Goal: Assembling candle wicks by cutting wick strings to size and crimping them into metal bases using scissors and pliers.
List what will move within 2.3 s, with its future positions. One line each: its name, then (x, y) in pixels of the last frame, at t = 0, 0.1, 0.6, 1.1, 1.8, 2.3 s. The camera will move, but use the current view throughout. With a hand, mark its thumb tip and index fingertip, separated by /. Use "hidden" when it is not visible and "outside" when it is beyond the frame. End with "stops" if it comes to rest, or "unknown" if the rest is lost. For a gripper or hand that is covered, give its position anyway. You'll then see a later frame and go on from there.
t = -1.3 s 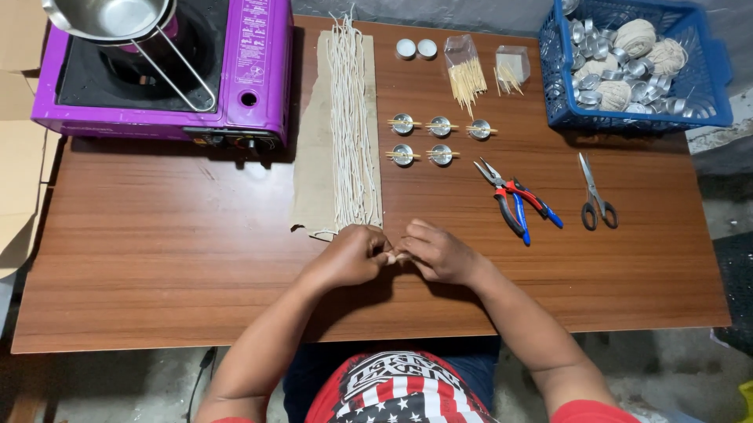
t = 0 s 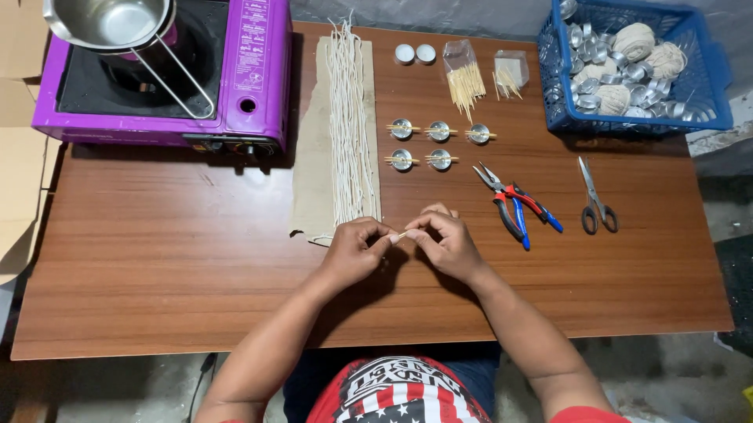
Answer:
left hand: (394, 237)/(397, 238) (395, 238)/(397, 238) (383, 257)/(395, 248) (391, 249)/(387, 251) (399, 246)/(402, 249) (401, 242)/(404, 232)
right hand: (408, 231)/(409, 228) (408, 232)/(408, 229) (402, 241)/(406, 245) (401, 244)/(404, 248) (410, 239)/(411, 244) (416, 229)/(418, 235)

